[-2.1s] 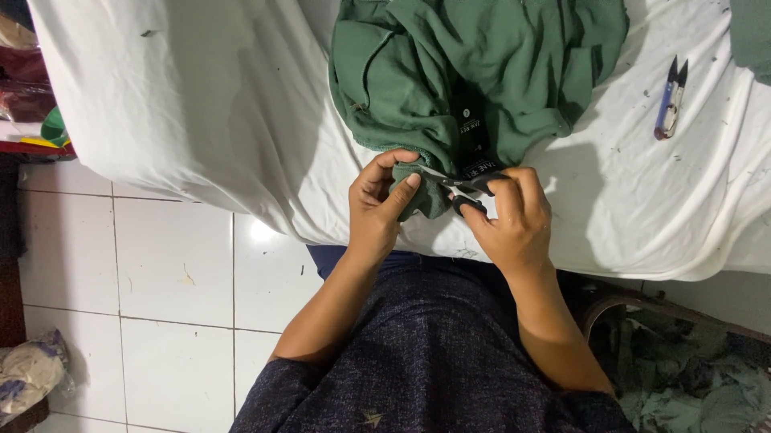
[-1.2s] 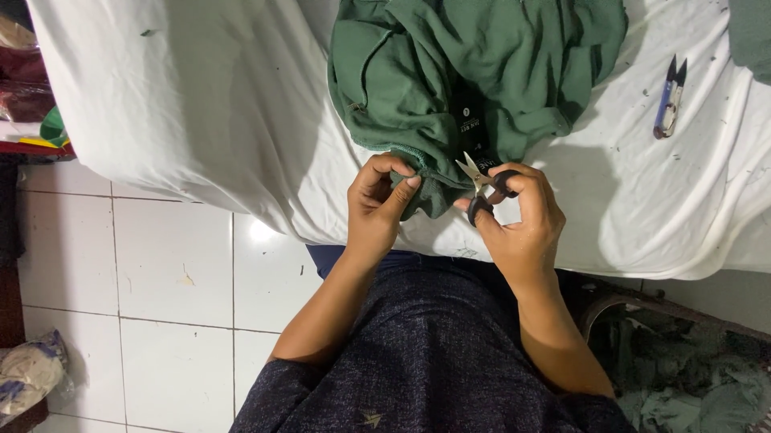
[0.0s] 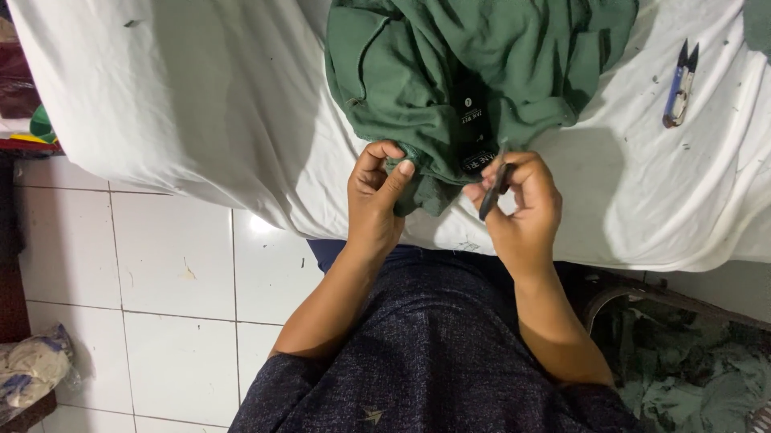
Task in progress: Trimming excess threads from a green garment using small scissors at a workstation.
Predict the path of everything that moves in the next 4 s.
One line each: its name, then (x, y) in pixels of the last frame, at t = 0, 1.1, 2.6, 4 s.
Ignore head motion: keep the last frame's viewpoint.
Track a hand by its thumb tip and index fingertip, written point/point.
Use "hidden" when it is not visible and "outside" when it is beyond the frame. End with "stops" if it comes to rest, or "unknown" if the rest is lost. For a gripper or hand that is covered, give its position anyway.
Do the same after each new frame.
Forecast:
green garment: (470, 75) (468, 75) (463, 69) (493, 88)
small black-handled scissors: (496, 183) (481, 176) (493, 138) (542, 133)
left hand: (410, 163)/(398, 157) (418, 175)/(406, 157) (398, 142)/(390, 79) (419, 109)/(432, 53)
right hand: (463, 180)/(496, 187) (455, 189)/(494, 169) (473, 161)/(514, 140) (507, 142)/(545, 139)

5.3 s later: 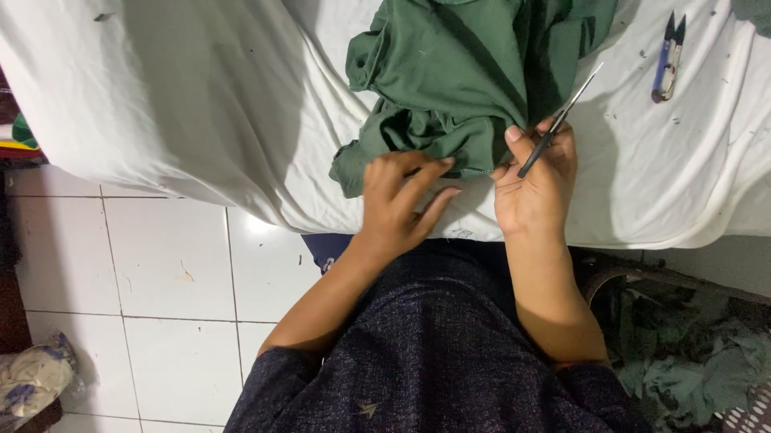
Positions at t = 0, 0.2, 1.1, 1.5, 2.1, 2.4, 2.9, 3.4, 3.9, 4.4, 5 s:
small black-handled scissors: (554, 129) (550, 130) (449, 215) (443, 208) (443, 204) (499, 192) (532, 182) (520, 176) (522, 153) (513, 171) (474, 193)
left hand: (452, 180)/(451, 161) (459, 164)/(459, 165) (425, 154)/(429, 155) (428, 156)/(429, 156) (430, 158)/(433, 159) (427, 176)/(430, 200) (451, 161)/(458, 157) (447, 159)/(446, 159) (432, 145)/(431, 137) (425, 137)/(427, 141) (432, 125)/(433, 125)
right hand: (517, 129)/(542, 130) (512, 132)/(537, 134) (433, 227)/(436, 244) (429, 215)/(433, 239) (430, 207)/(430, 239) (472, 203)/(472, 186) (493, 194)/(527, 139) (475, 182)/(512, 162) (484, 154)/(515, 142) (482, 174)/(508, 166) (452, 210)/(463, 206)

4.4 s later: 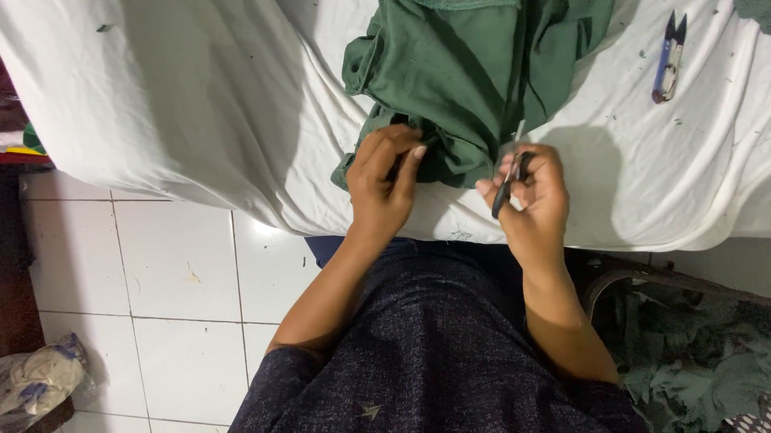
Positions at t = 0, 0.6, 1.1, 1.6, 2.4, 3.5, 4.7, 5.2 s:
green garment: (467, 82) (468, 78) (466, 79) (468, 67) (467, 79) (477, 84) (487, 69) (480, 68)
small black-handled scissors: (511, 174) (473, 196) (473, 191) (453, 101) (504, 98) (562, 96) (621, 67) (423, 148)
left hand: (421, 141)/(423, 145) (428, 129)/(429, 129) (425, 139)/(424, 133) (427, 135)/(430, 132) (454, 141)/(438, 133) (324, 156)/(312, 132) (368, 164)/(336, 126) (408, 179)/(379, 139)
right hand: (479, 177)/(505, 169) (450, 214)/(462, 209) (452, 208)/(463, 205) (444, 123)/(479, 93) (473, 118)/(503, 104) (530, 102)/(549, 95) (592, 69)/(627, 64) (406, 154)/(432, 144)

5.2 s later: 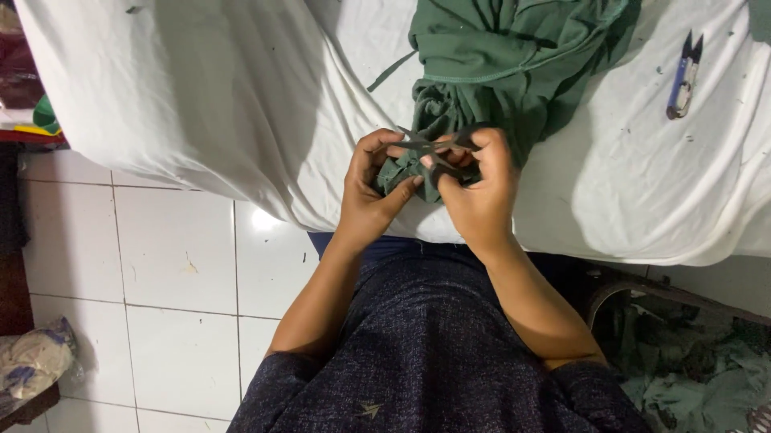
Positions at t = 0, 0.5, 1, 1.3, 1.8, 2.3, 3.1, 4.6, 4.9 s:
small black-handled scissors: (443, 148) (472, 150) (482, 173) (477, 169) (469, 168) (504, 196) (550, 172) (466, 224) (486, 220)
left hand: (424, 179)/(399, 137) (439, 183)/(413, 140) (433, 183)/(400, 140) (436, 186)/(408, 145) (435, 192)/(413, 148) (398, 159)/(388, 133) (411, 164)/(404, 140) (417, 157)/(405, 127) (411, 157)/(402, 130)
right hand: (426, 153)/(453, 145) (442, 155)/(485, 136) (436, 182)/(478, 158) (444, 161)/(471, 151) (444, 165)/(472, 153) (461, 199)/(496, 185) (497, 168)/(540, 161) (437, 217)/(466, 199) (446, 216)/(468, 208)

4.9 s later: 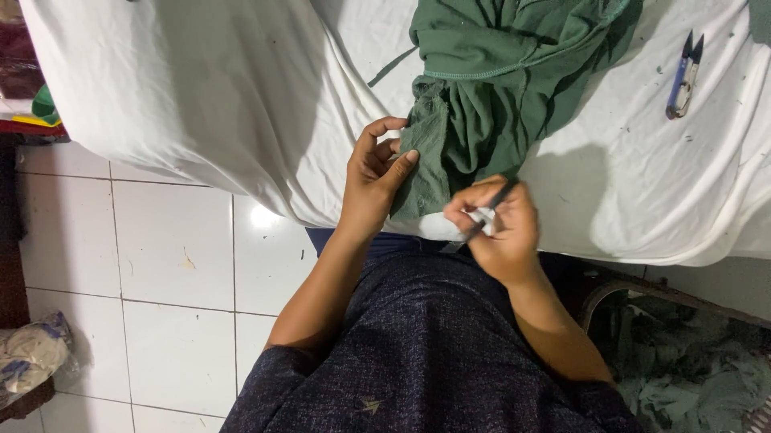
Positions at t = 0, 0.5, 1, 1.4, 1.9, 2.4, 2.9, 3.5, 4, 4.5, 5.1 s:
small black-handled scissors: (484, 216) (508, 151) (499, 103) (471, 114) (480, 122) (506, 138) (476, 163) (467, 155) (480, 156) (471, 157) (483, 150)
left hand: (410, 154)/(401, 126) (424, 136)/(412, 91) (408, 138)/(413, 94) (426, 162)/(429, 125) (432, 133)/(430, 122) (449, 127)/(445, 113) (435, 125)/(432, 117) (432, 126)/(432, 119) (433, 127)/(432, 119) (433, 127)/(432, 119) (449, 123)/(429, 115)
right hand: (444, 212)/(466, 204) (481, 150)/(511, 140) (459, 108)/(497, 97) (448, 121)/(482, 116) (449, 126)/(484, 113) (464, 149)/(491, 112) (460, 178)/(499, 160) (472, 176)/(497, 166) (479, 168)/(499, 164) (479, 184)/(501, 170) (481, 170)/(503, 163)

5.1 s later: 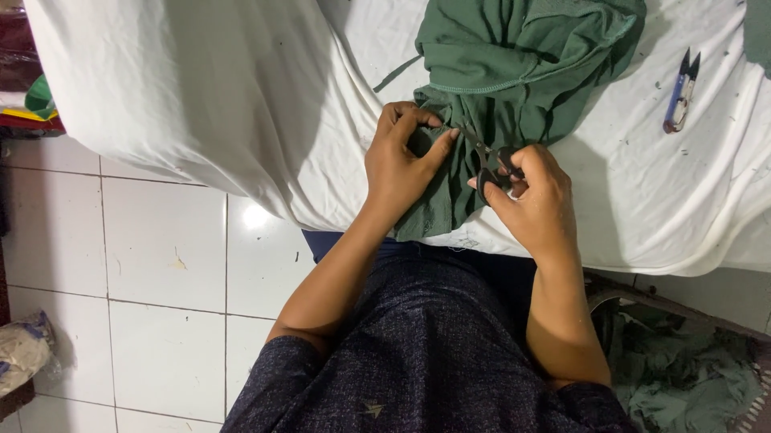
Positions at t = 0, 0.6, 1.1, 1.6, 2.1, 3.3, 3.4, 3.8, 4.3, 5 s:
small black-handled scissors: (487, 159) (481, 145) (479, 143) (473, 139) (490, 137) (457, 153) (456, 153) (466, 157) (459, 158) (486, 152)
left hand: (455, 132)/(435, 123) (440, 137)/(428, 129) (439, 135)/(430, 135) stops
right hand: (483, 178)/(506, 172) (456, 167)/(479, 159) (458, 165)/(481, 157) (453, 150)/(483, 134) (459, 147)/(478, 140) (459, 182)/(479, 174) (458, 181)/(479, 175) (466, 174)/(485, 172) (460, 182)/(481, 179) (453, 168)/(474, 172)

